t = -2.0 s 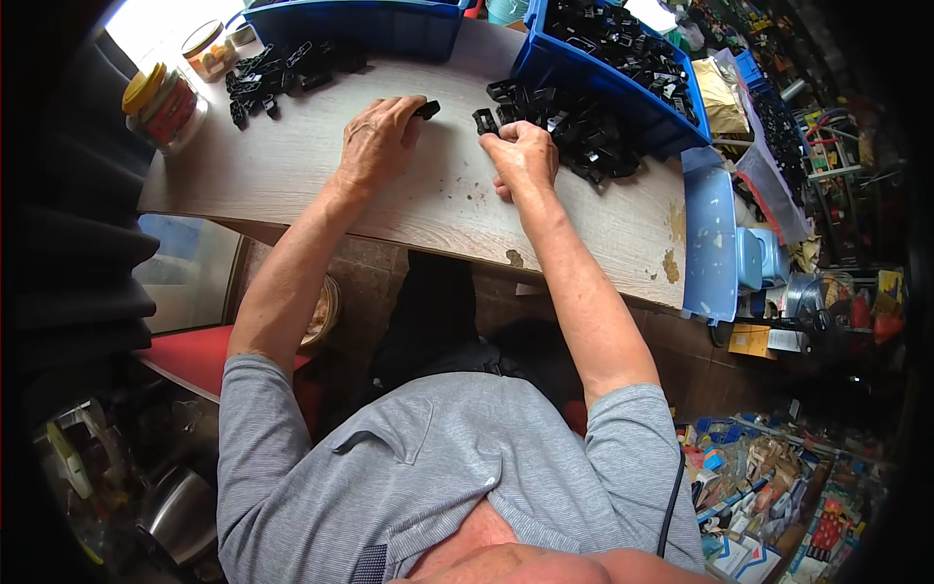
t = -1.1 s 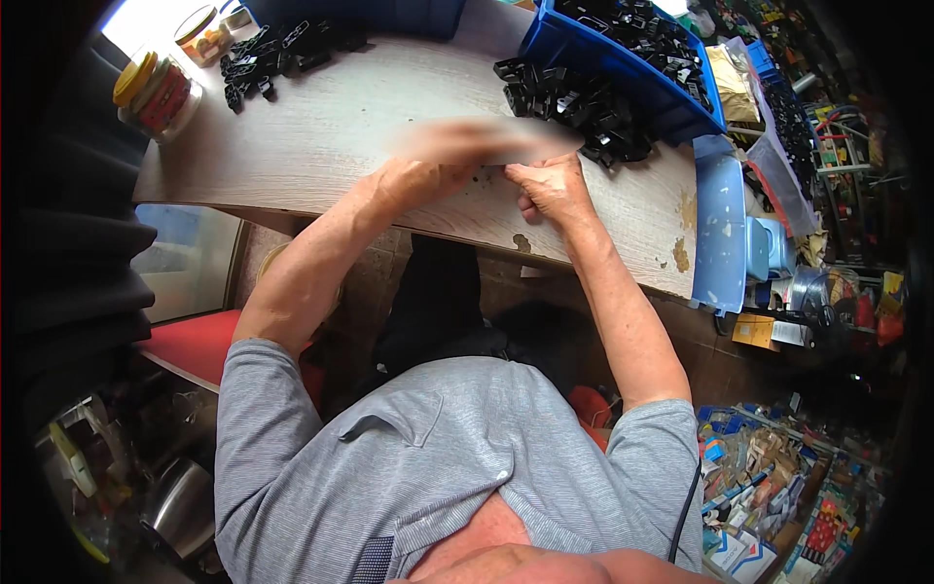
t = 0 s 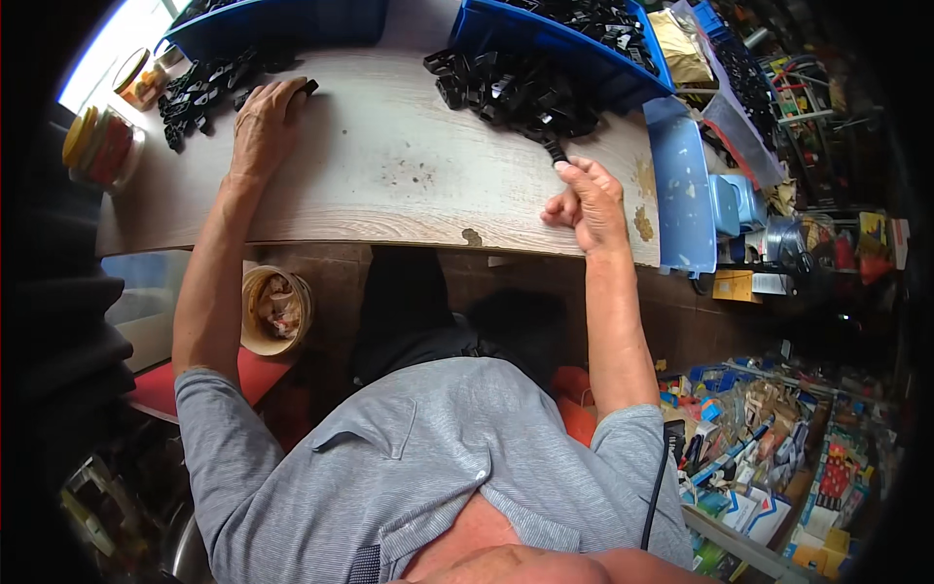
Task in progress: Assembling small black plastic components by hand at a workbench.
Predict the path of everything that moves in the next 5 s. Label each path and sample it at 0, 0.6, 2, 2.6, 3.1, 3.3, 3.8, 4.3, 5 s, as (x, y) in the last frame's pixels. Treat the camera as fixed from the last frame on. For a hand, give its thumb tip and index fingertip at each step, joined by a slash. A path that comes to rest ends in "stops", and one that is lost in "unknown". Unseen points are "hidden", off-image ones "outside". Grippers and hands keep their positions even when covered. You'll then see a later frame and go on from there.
black plastic clip lever: (308, 88) (332, 99) (501, 170) hidden hidden hidden hidden hidden hidden
black plastic clip housing: hidden (552, 138) (509, 170) (518, 170) (514, 172) (510, 164) (664, 181) hidden hidden
black plastic clip lever: hidden hidden hidden hidden hidden hidden hidden (349, 117) (486, 164)
black plastic clip housing: hidden hidden hidden hidden hidden hidden hidden (556, 133) (496, 174)
left hand: (295, 94)/(298, 78) (317, 110)/(325, 88) (488, 174)/(502, 157) (485, 182)/(514, 162) (483, 183)/(507, 157) (392, 111)/(375, 87) (306, 114)/(307, 95) (334, 115)/(325, 102) (470, 165)/(484, 147)
right hand: (561, 163)/(562, 160) (536, 143)/(547, 125) (502, 183)/(503, 165) (509, 183)/(503, 167) (500, 182)/(500, 169) (510, 177)/(520, 166) (619, 164)/(619, 169) (538, 138)/(556, 144) (497, 189)/(504, 178)

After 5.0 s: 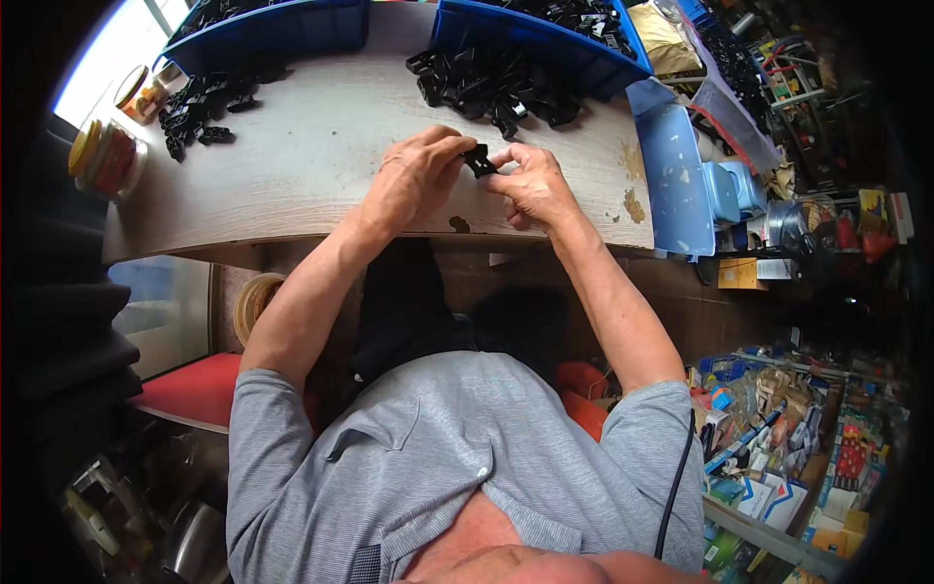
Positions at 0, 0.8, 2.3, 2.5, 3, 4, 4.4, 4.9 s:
black plastic clip lever: (471, 155) (493, 173) hidden hidden hidden hidden hidden hidden
black plastic clip housing: (483, 165) (503, 173) hidden hidden hidden hidden hidden hidden
black plastic clip lever: hidden hidden (302, 124) (341, 125) (368, 124) (456, 142) hidden hidden
black plastic clip housing: hidden hidden (507, 128) (495, 133) (480, 133) (467, 142) (477, 148) (491, 140)
left hand: (456, 156)/(468, 139) (478, 176)/(506, 160) (291, 137)/(293, 122) (325, 142)/(328, 119) (358, 135)/(358, 116) (440, 137)/(458, 124) (450, 158)/(477, 131) (281, 90)/(263, 79)
right hand: (485, 179)/(492, 169) (488, 185)/(491, 174) (518, 122)/(522, 131) (495, 125)/(502, 136) (484, 138)/(486, 120) (465, 154)/(466, 135) (472, 158)/(469, 141) (498, 155)/(505, 147)

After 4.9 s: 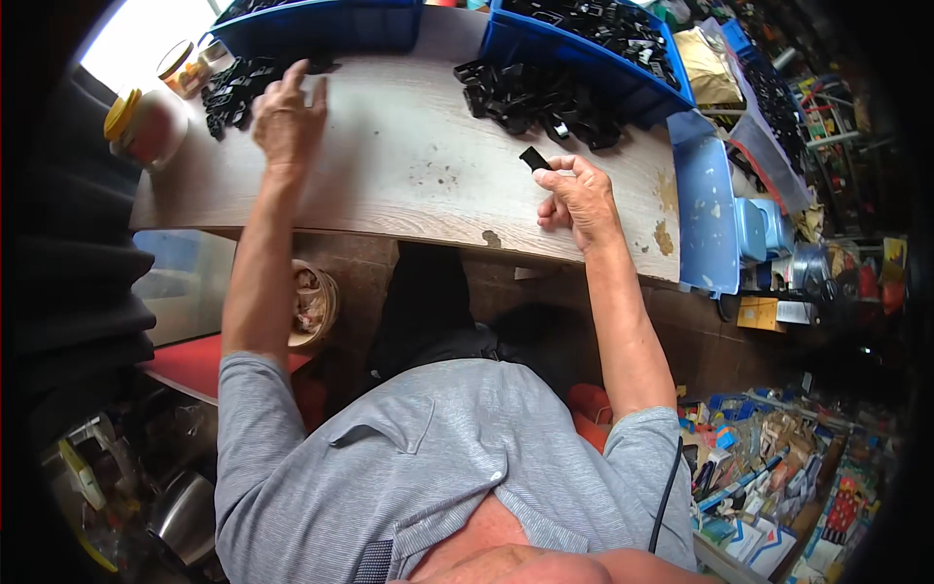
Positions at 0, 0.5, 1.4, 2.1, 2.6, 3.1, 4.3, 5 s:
black plastic clip lever: hidden (344, 88) (409, 118) (451, 141) (532, 168) hidden hidden hidden
black plastic clip housing: hidden hidden (563, 145) (537, 166) (538, 172) (541, 180) (540, 183) (650, 177)
left hand: (333, 81)/(316, 68) (347, 105)/(352, 92) (402, 123)/(407, 106) (446, 146)/(447, 130) (520, 168)/(535, 153) (520, 181)/(539, 166) (505, 198)/(530, 176) (468, 125)/(466, 114)
right hand: (539, 174)/(547, 168) (624, 170)/(630, 173) (568, 148)/(572, 156) (542, 183)/(554, 170) (540, 188)/(540, 172) (544, 191)/(544, 175) (534, 195)/(535, 177) (646, 183)/(648, 186)

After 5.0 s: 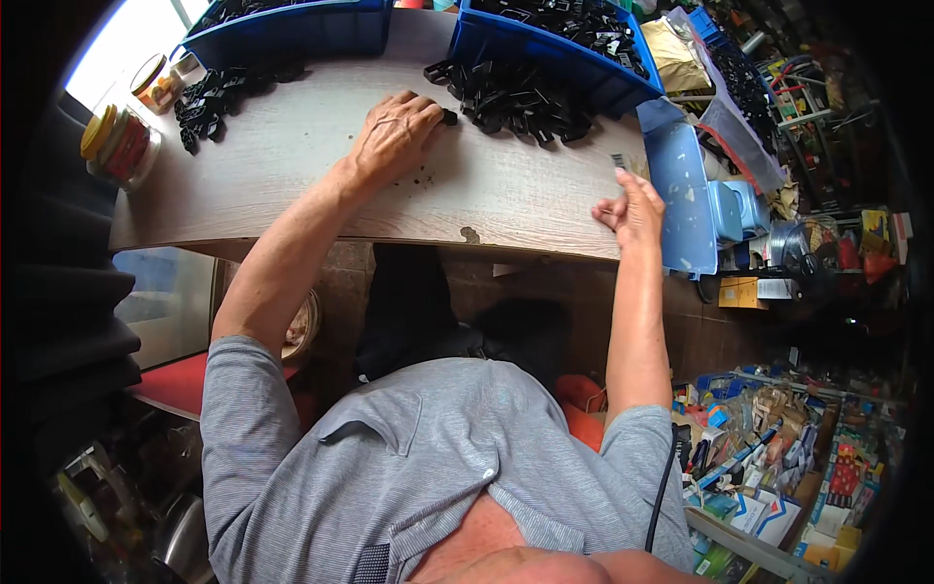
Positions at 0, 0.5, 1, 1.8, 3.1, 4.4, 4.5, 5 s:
black plastic clip housing: (448, 117) (493, 154) (481, 163) (475, 159) (484, 164) (501, 151) (522, 151) (588, 160)
black plastic clip lever: hidden hidden hidden (306, 95) (471, 167) hidden hidden hidden
left hand: (437, 124)/(434, 114) (485, 134)/(492, 147) (431, 111)/(421, 100) (315, 89)/(299, 87) (459, 164)/(477, 154) (418, 111)/(417, 83) (358, 79)/(340, 51) (327, 97)/(322, 77)
right hand: (616, 170)/(619, 172) (507, 165)/(511, 142) (490, 176)/(495, 167) (477, 167)/(490, 165) (475, 176)/(482, 164) (505, 160)/(512, 158) (528, 164)/(532, 163) (621, 166)/(627, 164)

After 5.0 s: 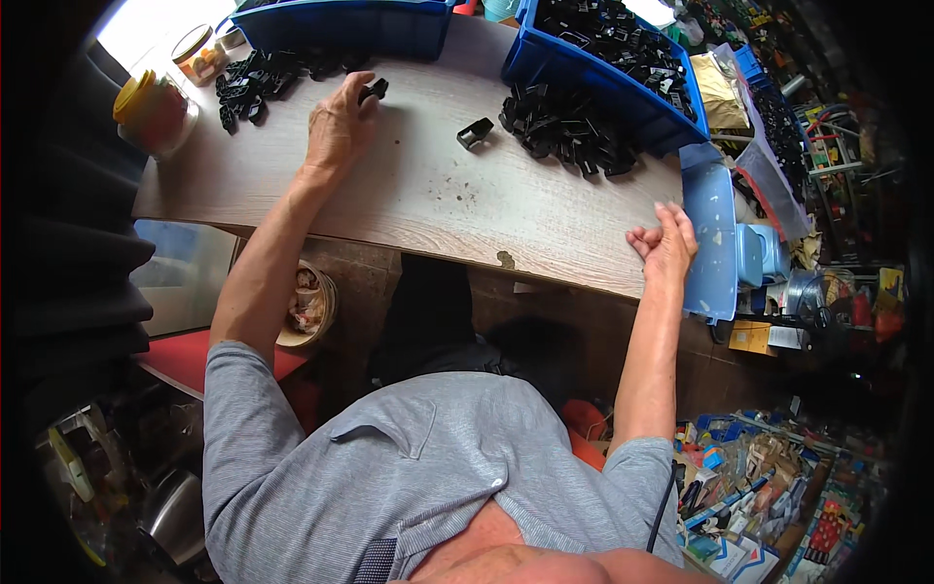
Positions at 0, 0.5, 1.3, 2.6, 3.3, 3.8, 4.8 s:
black plastic clip housing: (627, 197) (677, 213) (677, 213) (677, 213) hidden hidden hidden
black plastic clip housing: (474, 133) (512, 133) (497, 146) (549, 182) hidden hidden hidden
black plastic clip lever: (375, 91) (483, 130) (489, 147) hidden hidden hidden hidden
black plastic clip housing: hidden hidden hidden (505, 115) (499, 148) (503, 161) (489, 155)
left hand: (372, 97)/(370, 76) (470, 139)/(479, 121) (469, 155)/(499, 133) (478, 115)/(507, 96) (483, 134)/(494, 123) (387, 62)/(381, 47) (351, 76)/(349, 69)
right hand: (657, 204)/(663, 201) (491, 150)/(500, 118) (492, 160)/(487, 140) (555, 194)/(560, 189) (650, 196)/(648, 202) (535, 167)/(542, 170) (489, 151)/(495, 157)

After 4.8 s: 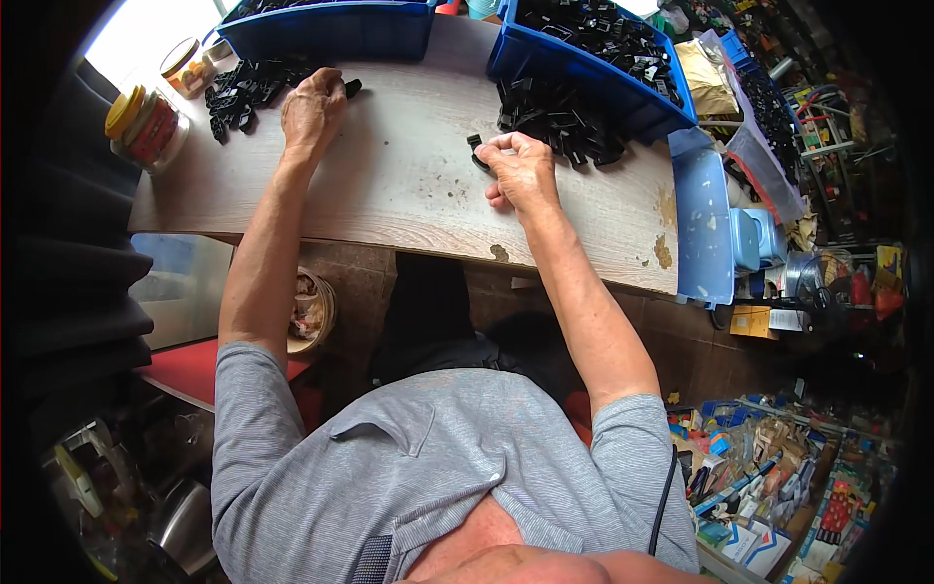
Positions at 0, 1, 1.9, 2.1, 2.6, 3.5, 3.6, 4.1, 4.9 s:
black plastic clip housing: (479, 152) (470, 152) (470, 159) (474, 159) (655, 196) hidden hidden hidden hidden
black plastic clip lever: (352, 88) (459, 151) hidden hidden hidden hidden hidden hidden hidden
black plastic clip lever: hidden hidden hidden hidden (347, 86) (405, 101) (407, 99) (406, 103) (501, 169)
black plastic clip housing: hidden hidden hidden hidden hidden (531, 113) (530, 116) (497, 168) (509, 170)
left hand: (339, 81)/(337, 74) (447, 147)/(464, 132) (443, 153)/(454, 128) (377, 90)/(368, 68) (356, 85)/(340, 72) (400, 102)/(395, 93) (403, 105)/(397, 95) (403, 105)/(398, 93) (485, 163)/(507, 157)
right hand: (479, 148)/(485, 154) (468, 170)/(471, 159) (471, 172)/(474, 158) (476, 175)/(485, 164) (651, 186)/(651, 192) (522, 116)/(527, 123) (523, 121)/(526, 129) (492, 173)/(504, 162) (496, 180)/(497, 165)

